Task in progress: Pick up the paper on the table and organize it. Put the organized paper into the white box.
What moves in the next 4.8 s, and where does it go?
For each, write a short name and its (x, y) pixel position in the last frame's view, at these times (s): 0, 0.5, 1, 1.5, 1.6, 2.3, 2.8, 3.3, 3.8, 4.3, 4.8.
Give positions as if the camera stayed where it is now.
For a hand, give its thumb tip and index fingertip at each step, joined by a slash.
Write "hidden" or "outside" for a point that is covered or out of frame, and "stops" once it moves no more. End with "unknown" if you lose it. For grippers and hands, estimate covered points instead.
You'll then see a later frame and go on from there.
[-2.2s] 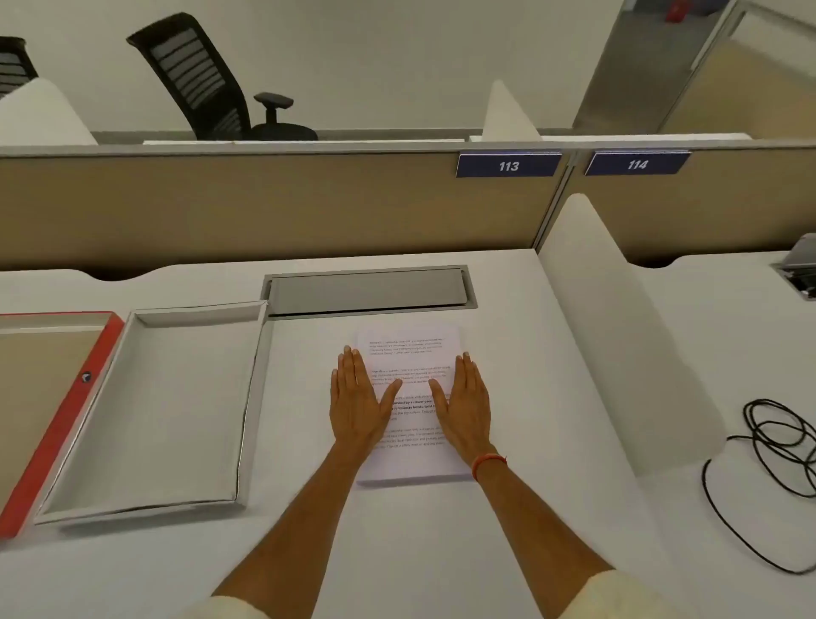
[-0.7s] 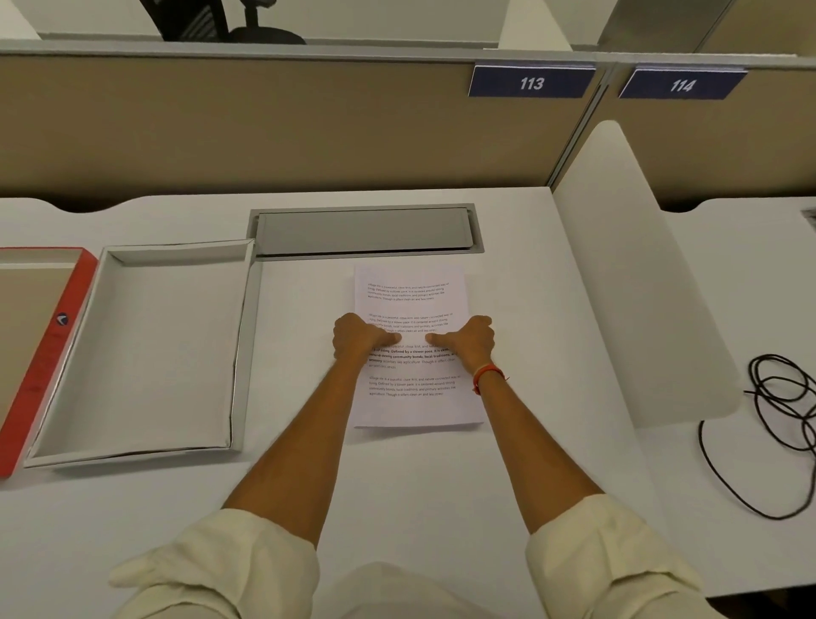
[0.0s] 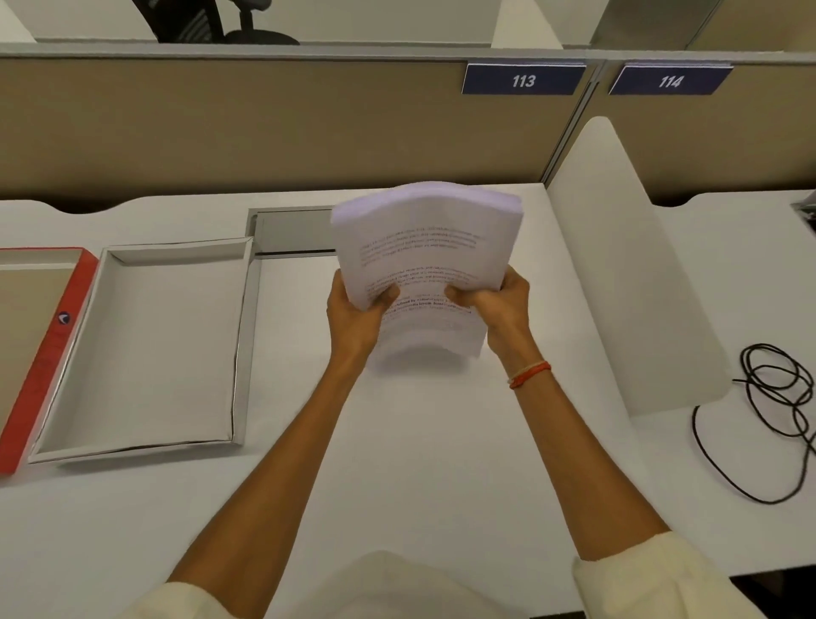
stack of printed paper: (425, 274) (429, 291) (427, 289) (417, 289) (414, 302) (326, 321) (191, 331) (132, 332) (139, 333) stops
left hand: (397, 287)/(368, 268) (399, 303)/(367, 277) (395, 307)/(367, 280) (391, 285)/(360, 268) (389, 289)/(358, 273) (298, 310)/(268, 293) (171, 319)/(146, 305) (109, 322)/(98, 305) (109, 322)/(111, 306) (107, 325)/(107, 309) (110, 329)/(108, 312)
right hand: (446, 295)/(470, 277) (447, 312)/(469, 283) (448, 307)/(467, 287) (443, 286)/(469, 277) (442, 292)/(466, 284) (356, 310)/(375, 296) (230, 317)/(255, 301) (173, 320)/(201, 306) (184, 324)/(205, 312) stops

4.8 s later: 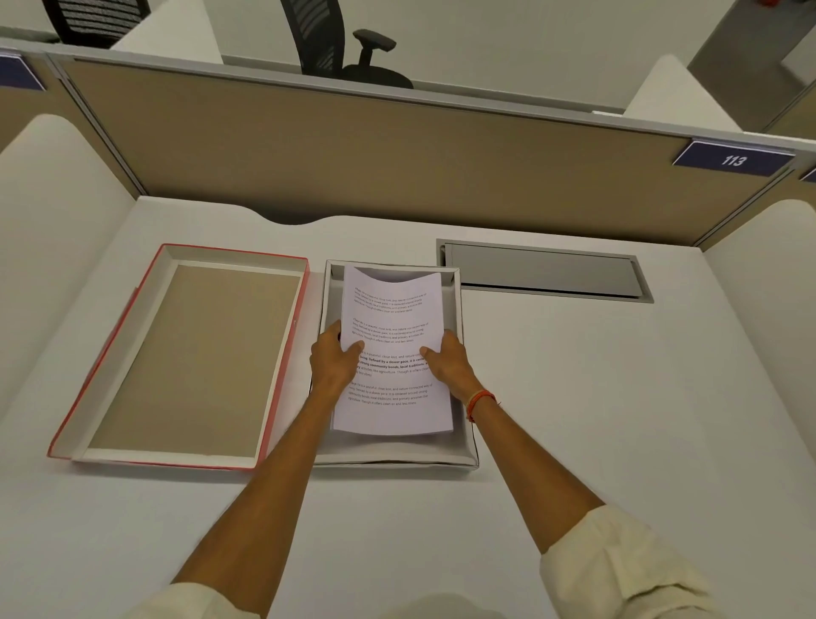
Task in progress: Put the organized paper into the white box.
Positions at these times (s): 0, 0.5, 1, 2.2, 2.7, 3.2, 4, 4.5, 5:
left hand: (363, 343)/(353, 325) (358, 350)/(345, 331) (358, 355)/(339, 330) (364, 355)/(332, 330) (390, 386)/(386, 383) (392, 416)/(384, 398) (398, 435)/(398, 417) (394, 438)/(398, 419) (397, 441)/(402, 425)
right hand: (422, 348)/(432, 339) (423, 357)/(435, 345) (421, 360)/(440, 336) (426, 366)/(440, 351) (425, 304)/(425, 282) (415, 286)/(396, 274) (408, 282)/(390, 282) stops

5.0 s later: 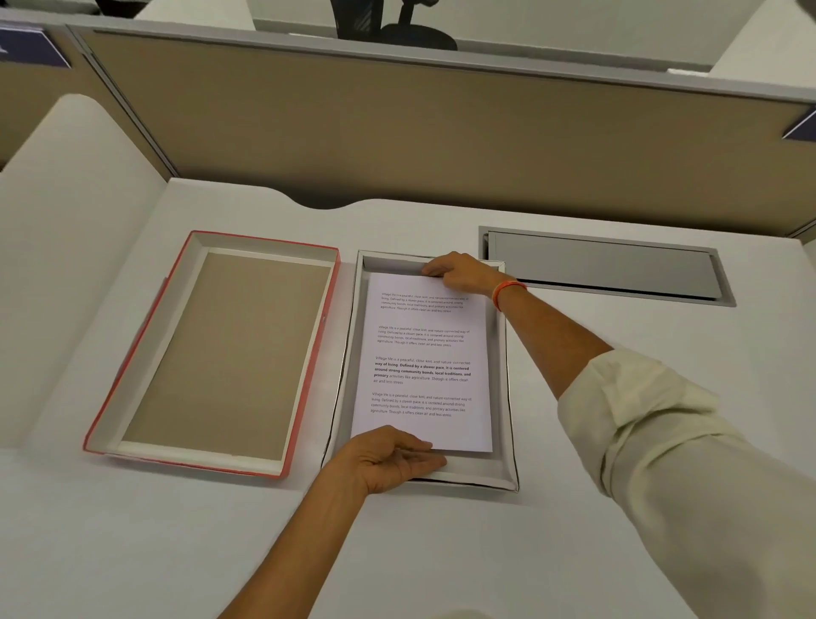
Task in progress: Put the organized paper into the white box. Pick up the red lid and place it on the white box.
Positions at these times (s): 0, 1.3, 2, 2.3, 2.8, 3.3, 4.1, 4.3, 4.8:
red box lid: (226, 350) (229, 352) (212, 335) (221, 336) (230, 334) (319, 318) (423, 364) stops
left hand: (429, 461)/(435, 441) (140, 373)/(121, 352) (79, 341)/(86, 310) (115, 314)/(118, 324) (146, 298)/(131, 279) (254, 324)/(289, 327) (352, 344)/(332, 316) (352, 341)/(334, 313) (365, 347)/(339, 316)
right hand: (446, 278)/(427, 279) (291, 400)/(309, 372) (218, 344)/(256, 312) (156, 274)/(187, 300) (197, 283)/(206, 295) (379, 273)/(359, 270) (515, 352)/(516, 332) (514, 353)/(511, 340) (506, 356)/(516, 342)

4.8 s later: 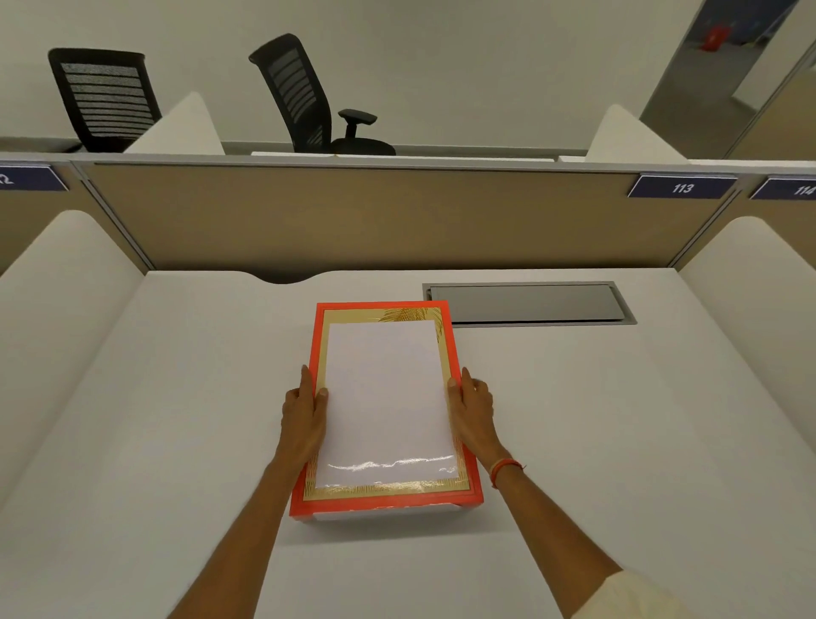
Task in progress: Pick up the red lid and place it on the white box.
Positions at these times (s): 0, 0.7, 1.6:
left hand: (329, 390)/(305, 367) (362, 389)/(334, 357) (362, 392)/(333, 363)
right hand: (451, 381)/(460, 371) (412, 386)/(438, 354) (411, 390)/(437, 356)

